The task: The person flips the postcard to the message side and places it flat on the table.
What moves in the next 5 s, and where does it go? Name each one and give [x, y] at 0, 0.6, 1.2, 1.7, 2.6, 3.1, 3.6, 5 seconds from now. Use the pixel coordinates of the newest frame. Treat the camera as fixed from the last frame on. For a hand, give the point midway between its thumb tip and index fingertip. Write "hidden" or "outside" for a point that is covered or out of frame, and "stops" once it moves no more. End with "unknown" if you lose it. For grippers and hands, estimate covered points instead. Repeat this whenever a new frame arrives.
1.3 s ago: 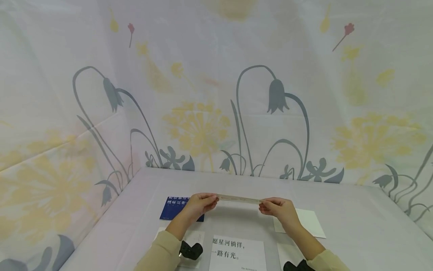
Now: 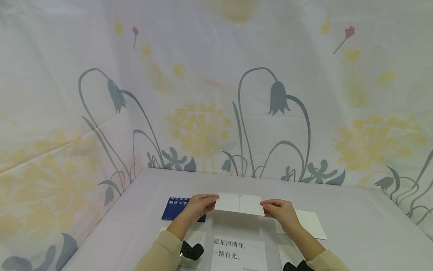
cream postcard with red calligraphy and white back: [239, 205] [239, 206] [238, 208] [237, 211] stops
left hand: [219, 197] [218, 197] [218, 200] [218, 203] [218, 207] [217, 207] [216, 204] [221, 224]
right hand: [264, 203] [263, 202] [262, 205] [260, 209] [258, 213] [258, 213] [257, 210] [256, 234]

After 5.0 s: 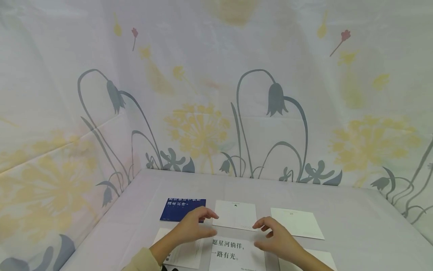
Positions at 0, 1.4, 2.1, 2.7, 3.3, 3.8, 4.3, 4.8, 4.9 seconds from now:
white postcard with large black Chinese text: [237, 255] [238, 256] [237, 254] [238, 249] [237, 244] [237, 238] [237, 234] [238, 238] [238, 240]
left hand: [219, 224] [218, 260] [220, 254] [219, 241] [214, 233] stops
right hand: [255, 234] [255, 265] [258, 256] [260, 241] [263, 247] [264, 240] stops

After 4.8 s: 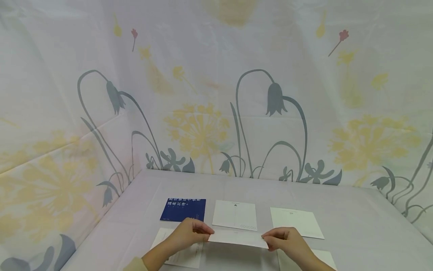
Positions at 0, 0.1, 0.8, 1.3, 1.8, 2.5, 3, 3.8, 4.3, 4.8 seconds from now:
white postcard with large black Chinese text: [237, 238] [237, 239] [236, 243] [235, 245] [235, 249] [234, 252] stops
left hand: [215, 235] [214, 235] [215, 233] [214, 232] [214, 236] [213, 241] [213, 243] [214, 239] [211, 230] [205, 222]
right hand: [264, 236] [264, 236] [262, 234] [262, 235] [262, 241] [261, 246] [261, 247] [259, 243] [254, 236] [244, 227]

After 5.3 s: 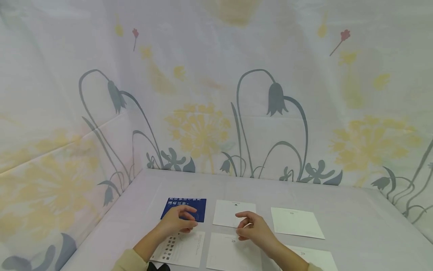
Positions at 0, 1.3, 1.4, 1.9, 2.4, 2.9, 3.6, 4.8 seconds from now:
left hand: [200, 217] [187, 207] [186, 207] [178, 203] [173, 201] [169, 199] [169, 202] [168, 198]
right hand: [238, 222] [225, 212] [224, 211] [217, 208] [212, 203] [207, 202] [207, 204] [207, 200]

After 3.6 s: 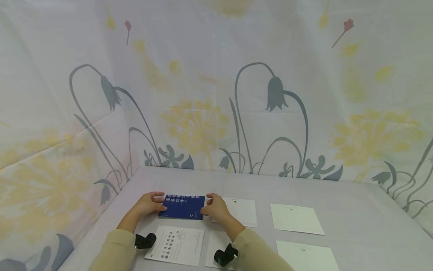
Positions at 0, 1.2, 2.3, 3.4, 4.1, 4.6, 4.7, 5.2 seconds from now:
navy blue postcard with white text and white back: [182, 206] [182, 202] [180, 195] [180, 199] [182, 201] [183, 203] stops
left hand: [168, 201] [166, 197] [164, 193] [163, 189] [166, 193] [168, 198] [168, 199] [168, 202]

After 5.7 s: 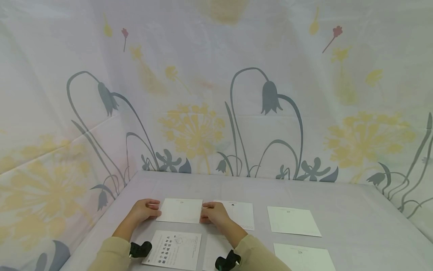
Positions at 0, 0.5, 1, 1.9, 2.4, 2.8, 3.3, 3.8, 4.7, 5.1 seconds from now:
white postcard with small characters and line drawing: [173, 250] [173, 250] [173, 250] [173, 250] [172, 250] [172, 250] [172, 249] [171, 245] [168, 230] [166, 226]
left hand: [162, 207] [163, 203] [161, 211] [152, 250] [154, 251] [155, 251] [155, 250] [156, 242] [150, 223] [149, 227]
right hand: [204, 209] [204, 206] [202, 211] [189, 250] [189, 259] [191, 260] [192, 256] [191, 243] [192, 234] [190, 229]

